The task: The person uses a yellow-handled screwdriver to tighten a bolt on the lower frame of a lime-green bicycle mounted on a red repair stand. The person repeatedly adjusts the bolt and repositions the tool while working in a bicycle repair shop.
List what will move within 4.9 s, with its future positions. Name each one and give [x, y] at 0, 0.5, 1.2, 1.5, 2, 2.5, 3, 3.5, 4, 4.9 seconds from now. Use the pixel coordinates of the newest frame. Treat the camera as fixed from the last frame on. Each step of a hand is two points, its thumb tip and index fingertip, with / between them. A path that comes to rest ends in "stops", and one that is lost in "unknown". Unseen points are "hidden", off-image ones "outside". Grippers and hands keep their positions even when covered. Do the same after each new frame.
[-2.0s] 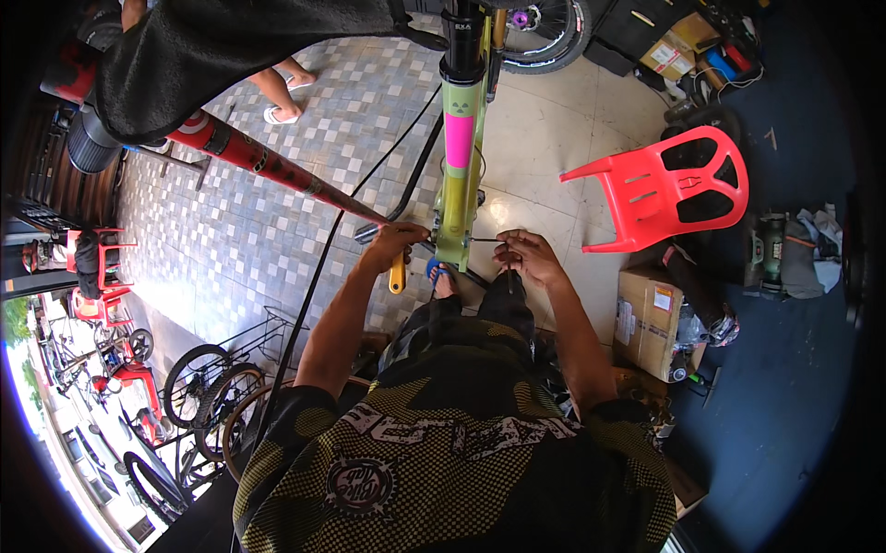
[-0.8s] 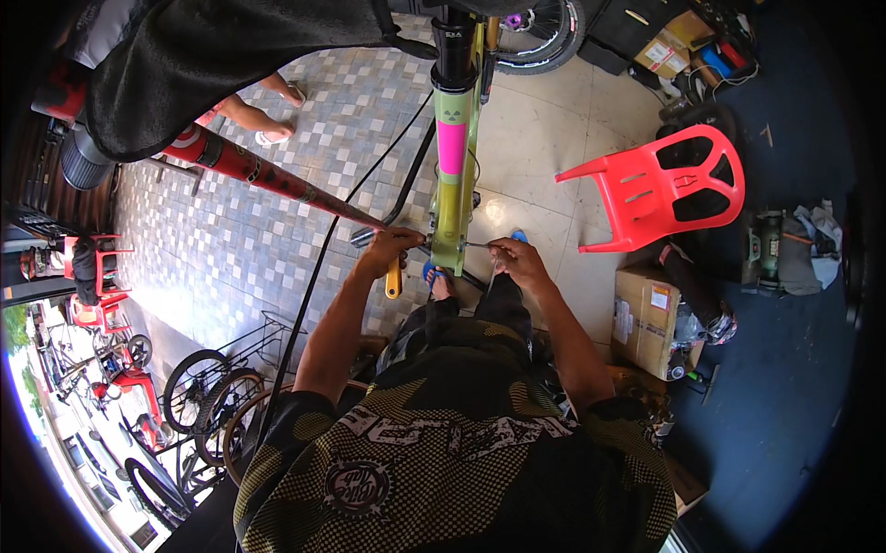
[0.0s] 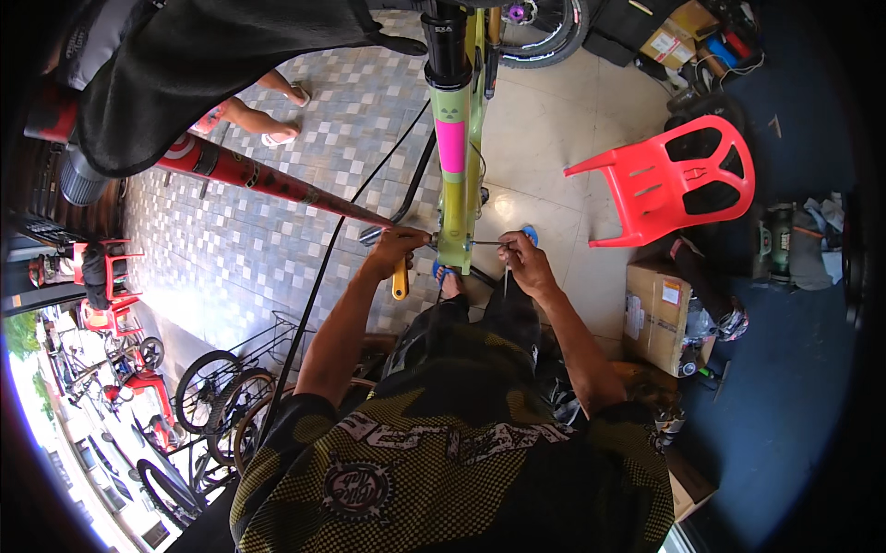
long L-shaped hex key: [505, 260] [500, 282] [523, 326] [515, 304] [539, 287] [509, 248] [504, 248] [503, 248] [509, 243] [510, 251]
right hand: [509, 251]/[500, 242] [504, 261]/[493, 245] [507, 295]/[506, 302] [512, 317]/[519, 331] [534, 284]/[537, 284] [535, 256]/[532, 250] [533, 255]/[530, 247] [525, 252]/[530, 255] [543, 252]/[553, 249] [529, 257]/[539, 258]

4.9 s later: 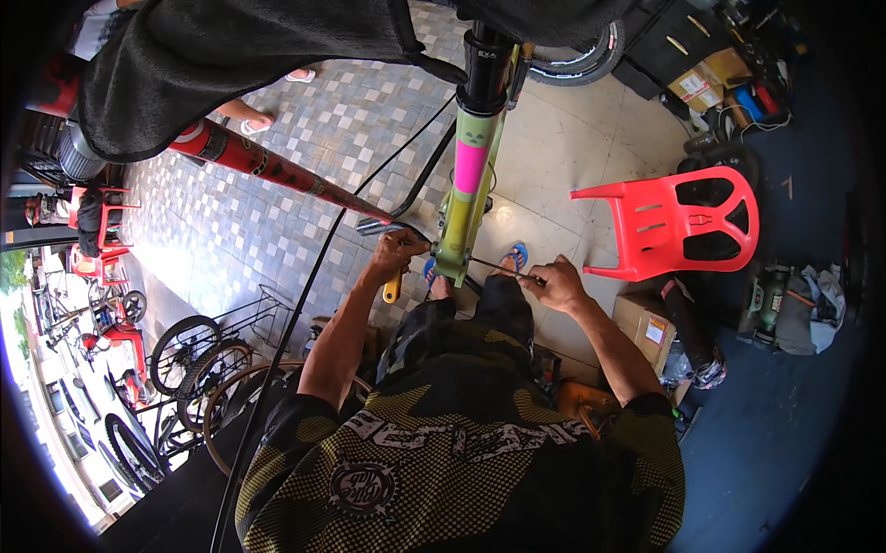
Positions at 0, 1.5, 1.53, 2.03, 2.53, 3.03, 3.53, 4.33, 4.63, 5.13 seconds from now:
left hand: [428, 247]/[416, 252] [419, 237]/[410, 250] [419, 239]/[411, 251] [420, 232]/[415, 247] [418, 234]/[411, 248] [421, 232]/[411, 246] stops
right hand: [524, 280]/[534, 282] [528, 266]/[532, 289] [528, 268]/[532, 291] [523, 286]/[534, 286] [524, 293]/[533, 285] [522, 297]/[524, 290] [527, 269]/[540, 273] [522, 281]/[522, 275] [516, 277]/[516, 266] [504, 271]/[508, 265]

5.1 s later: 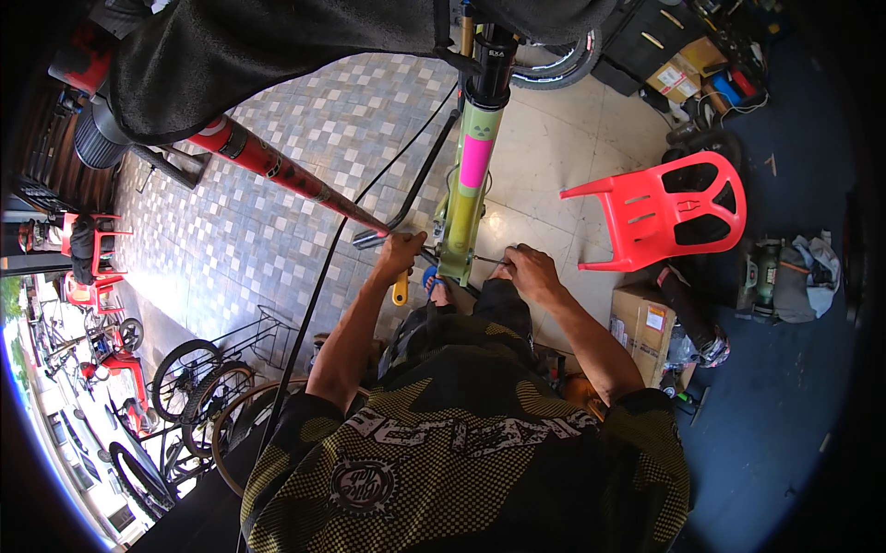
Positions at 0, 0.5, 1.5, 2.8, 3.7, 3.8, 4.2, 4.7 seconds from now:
long L-shaped hex key: [509, 264] [521, 268] [523, 266] [514, 266] [503, 281] stops
right hand: [506, 268]/[510, 262] [496, 266]/[503, 265] [489, 265]/[496, 263] [486, 260]/[492, 259] [475, 253]/[473, 259] stops

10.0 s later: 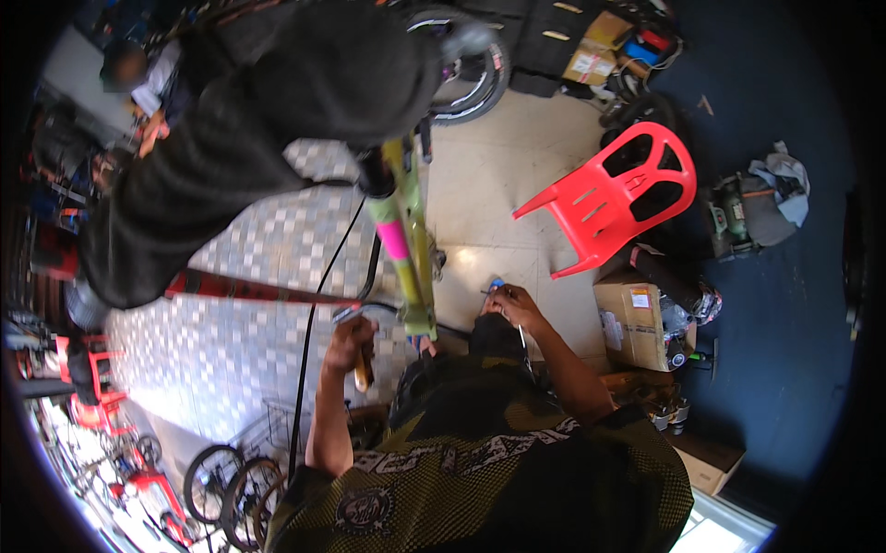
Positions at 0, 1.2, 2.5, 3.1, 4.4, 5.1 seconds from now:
yellow-handled driver tool: [361, 366] [572, 154] [590, 5] [591, 1] [567, 8] [556, 63]
long L-shaped hex key: [521, 332] [605, 151] hidden hidden hidden hidden
long dark metal bolt: [487, 292] [579, 130] [593, 5] [593, 2] outside [523, 60]
small blue metal cap: hidden hidden hidden [631, 1] outside [528, 59]
left hand: [374, 325]/[372, 335] [588, 130]/[584, 131] outside outside outside/[555, 2] [526, 52]/[515, 73]
right hand: [491, 297]/[491, 301] [589, 131]/[583, 131] outside/[621, 0] [629, 6]/[632, 6] outside [530, 47]/[522, 43]

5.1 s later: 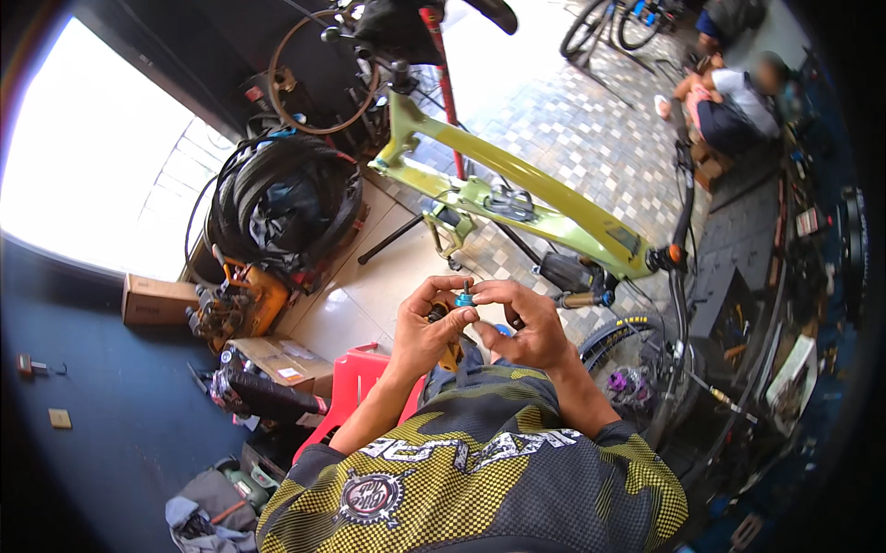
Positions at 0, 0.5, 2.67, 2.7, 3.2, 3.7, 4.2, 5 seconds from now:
yellow-handled driver tool: [446, 343] [356, 280] [377, 137] [377, 136] [387, 141] stops
long dark metal bolt: [465, 290] [369, 221] [385, 187] [385, 186] [393, 188] stops
small blue metal cap: [464, 300] [371, 231] [382, 192] [381, 191] [389, 192] [391, 187] stops
left hand: [476, 310]/[464, 282] [359, 230]/[366, 233] [398, 153]/[405, 159] [398, 153]/[405, 159] [408, 158]/[409, 161] stops
right hand: [481, 323]/[481, 300] [379, 235]/[376, 222] [381, 196]/[383, 198] [380, 193]/[382, 196] [386, 194]/[389, 195] [389, 191]/[389, 190] stops

